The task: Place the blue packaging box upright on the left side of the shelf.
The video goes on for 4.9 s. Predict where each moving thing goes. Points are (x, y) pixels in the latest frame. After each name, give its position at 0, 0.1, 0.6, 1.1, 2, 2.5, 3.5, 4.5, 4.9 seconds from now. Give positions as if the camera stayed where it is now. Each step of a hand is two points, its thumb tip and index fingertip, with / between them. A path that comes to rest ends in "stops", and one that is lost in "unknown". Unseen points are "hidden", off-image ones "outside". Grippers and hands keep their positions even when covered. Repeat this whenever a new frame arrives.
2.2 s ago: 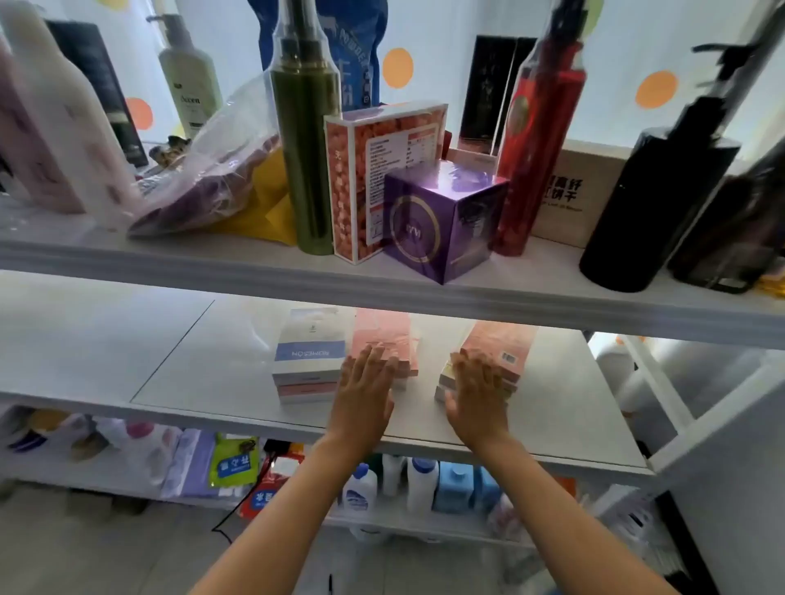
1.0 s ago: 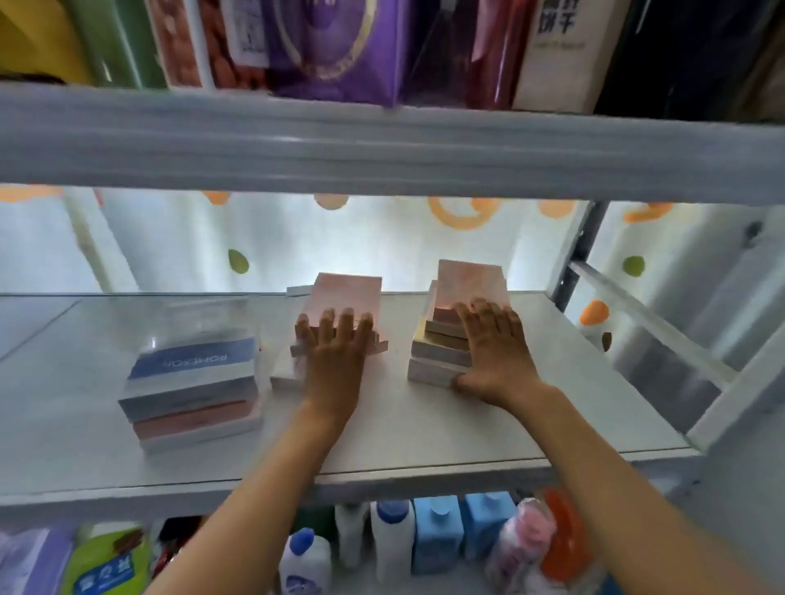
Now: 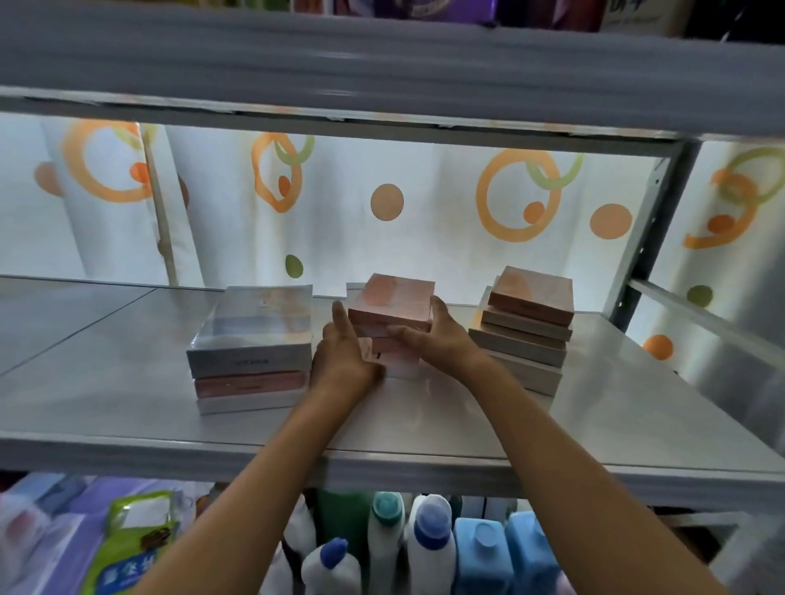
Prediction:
blue and white box: (255, 329) (255, 329) (255, 329) (255, 329) (276, 307) (298, 291) (294, 291) (213, 301) (195, 314)
pink box: (250, 383) (250, 383) (250, 383) (250, 383) (274, 356) (290, 330) (281, 313) stops
pink box: (392, 302) (394, 300) (413, 294) stops
white box with colored lines: (251, 401) (251, 401) (251, 401) (251, 401) (277, 373) (294, 344) (286, 341) stops
thin white box: (378, 330) (382, 329) (399, 316) stops
pink box: (388, 345) (390, 345) (408, 332) stops
wide white box: (397, 364) (405, 362) (419, 347) (400, 348) stops
left hand: (386, 359)/(336, 297) (394, 359)/(339, 295) (404, 344)/(356, 284) (338, 312)/(308, 238) (269, 372)/(234, 308) (277, 345)/(270, 312) (252, 297)/(255, 294) (132, 335)/(55, 299) (132, 332)/(124, 314)
right hand: (381, 323)/(424, 299) (387, 318)/(426, 297) (407, 307)/(437, 298) (397, 346)/(429, 314) (299, 355)/(314, 301) (328, 328)/(333, 304) (329, 294)/(320, 298) (233, 201)/(233, 196) (142, 211)/(146, 171)

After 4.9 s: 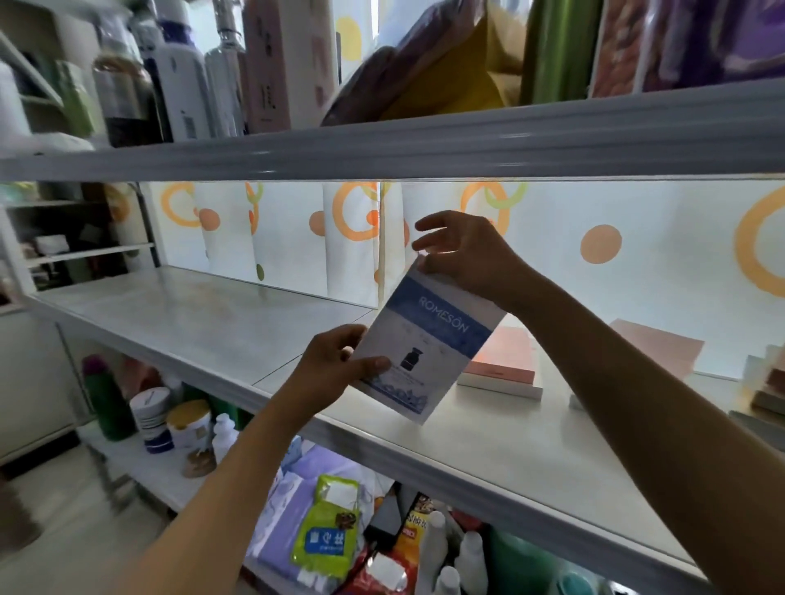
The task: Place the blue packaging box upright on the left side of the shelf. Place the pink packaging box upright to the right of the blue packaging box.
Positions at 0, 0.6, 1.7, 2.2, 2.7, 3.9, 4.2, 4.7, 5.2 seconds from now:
blue and white box: (427, 341) (391, 326) (393, 332) (402, 326) (401, 322) (405, 324) (407, 318) (406, 305) (405, 306)
left hand: (391, 351)/(384, 335) (369, 350)/(357, 339) (377, 380)/(384, 357) (373, 322)/(366, 311) (354, 331)/(359, 328) (401, 344)/(364, 318) (383, 337)/(367, 319) (389, 321)/(380, 321) (379, 327)/(365, 321)
right hand: (412, 258)/(416, 226) (410, 336)/(422, 305) (381, 369)/(400, 334) (413, 357)/(430, 324) (437, 344)/(430, 320) (401, 363)/(423, 340) (419, 350)/(436, 325) (420, 368)/(426, 322) (432, 354)/(434, 336)

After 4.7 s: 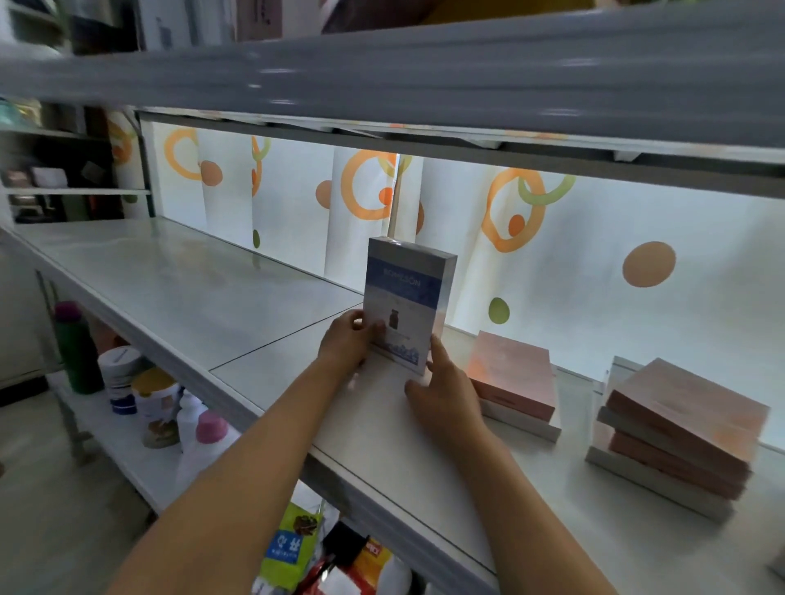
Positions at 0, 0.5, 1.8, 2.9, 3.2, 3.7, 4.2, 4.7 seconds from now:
pink box: (512, 373) (512, 373) (525, 385) (582, 389) (564, 327) (574, 341) (563, 334) (537, 351)
left hand: (383, 319)/(373, 317) (370, 325)/(356, 314) (488, 367)/(485, 369) (540, 382)/(542, 364) (535, 355)/(531, 333) (537, 370)/(522, 338) (535, 357)/(512, 327) (532, 330)/(552, 339)
right hand: (410, 384)/(426, 329) (427, 369)/(433, 346) (567, 410)/(557, 412) (598, 420)/(603, 421) (590, 375)/(586, 358) (597, 382)/(598, 368) (588, 383)/(594, 363) (535, 392)/(534, 364)

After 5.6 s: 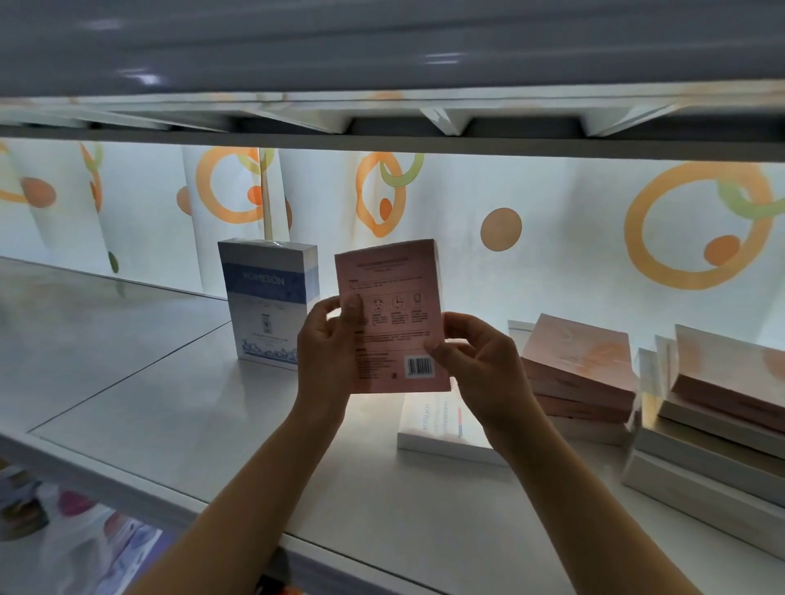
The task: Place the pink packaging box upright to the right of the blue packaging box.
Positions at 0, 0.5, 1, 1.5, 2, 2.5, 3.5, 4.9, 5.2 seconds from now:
pink box: (392, 319) (390, 309) (386, 331) (366, 311) (373, 321) (370, 329) (375, 337) stops
pink box: (731, 374) (731, 374) (731, 374) (731, 374) (731, 374) (731, 374) (731, 374) (777, 347) outside
left hand: (357, 296)/(357, 296) (397, 311)/(407, 302) (346, 297)/(367, 319) (328, 324)/(340, 314) (331, 318)/(335, 310) (339, 337)/(355, 328) (330, 356)/(325, 332) (736, 369)/(727, 337) (764, 385)/(741, 331)
right hand: (429, 334)/(425, 323) (386, 352)/(405, 333) (397, 344)/(417, 319) (402, 329)/(406, 311) (395, 340)/(391, 341) (400, 351)/(394, 342) (425, 358)/(417, 327) outside outside

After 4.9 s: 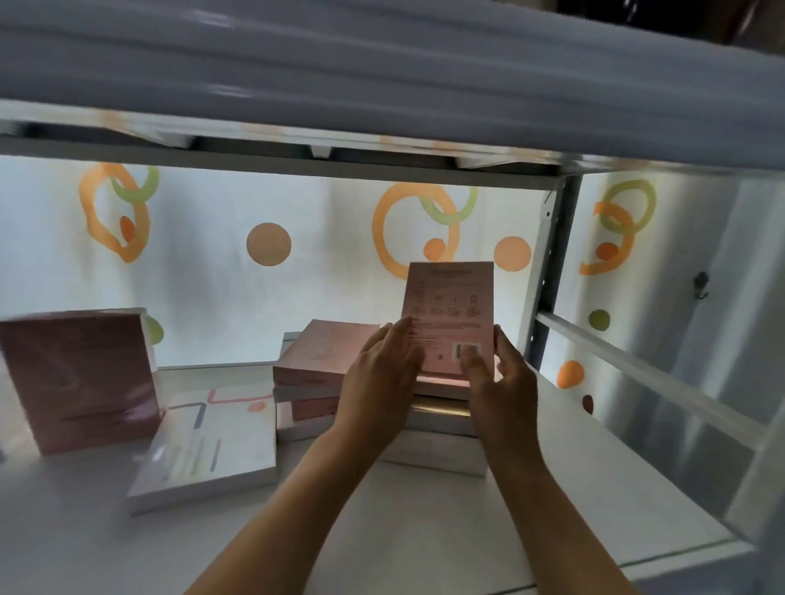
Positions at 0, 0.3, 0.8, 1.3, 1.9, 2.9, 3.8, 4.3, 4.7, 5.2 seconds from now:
pink box: (448, 319) (451, 312) (447, 311) (401, 303) (243, 351) (68, 355) (73, 402) (76, 399) (79, 396) (72, 399)
left hand: (423, 342)/(419, 318) (430, 351)/(418, 312) (428, 353)/(414, 316) (424, 329)/(402, 315) (203, 365)/(231, 358) outside (9, 434)/(6, 408) (39, 441)/(9, 389) (28, 434)/(18, 392) (24, 436)/(17, 395)
right hand: (466, 341)/(468, 323) (471, 343)/(487, 316) (470, 344)/(487, 315) (414, 359)/(442, 317) (241, 421)/(281, 349) (107, 403)/(102, 371) (129, 417)/(136, 384) (131, 411)/(141, 378) (134, 410)/(141, 378) (125, 412)/(141, 382)

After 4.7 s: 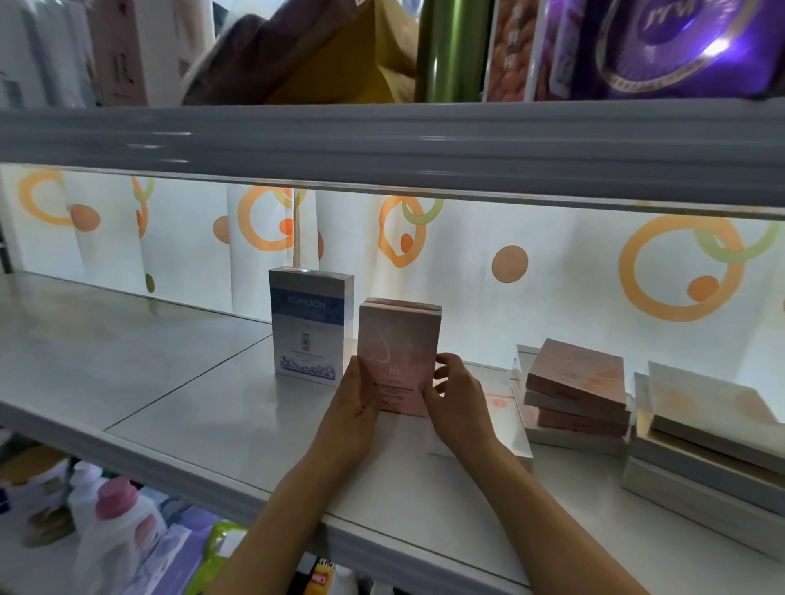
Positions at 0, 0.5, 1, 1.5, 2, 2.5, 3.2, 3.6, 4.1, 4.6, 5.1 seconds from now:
pink box: (577, 374) (577, 374) (577, 374) (577, 374) (579, 367) (584, 340) (589, 325) (593, 322) (595, 325) (600, 331) (600, 329)
left hand: (381, 378)/(371, 349) (381, 378)/(373, 351) (367, 398)/(342, 355) (547, 391)/(549, 345) (555, 369)/(535, 362) (554, 366)/(546, 339) (630, 390)/(567, 319) (601, 366)/(574, 345) (529, 337)/(561, 338) (536, 341)/(549, 344) (600, 362)/(572, 332)
right hand: (426, 380)/(429, 358) (422, 380)/(429, 361) (443, 385)/(453, 361) (598, 362)/(597, 351) (606, 366)/(627, 368) (609, 344)/(642, 326) (615, 349)/(610, 330) (620, 343)/(603, 340) (621, 339)/(610, 348) (634, 339)/(626, 342) (641, 335)/(611, 328)

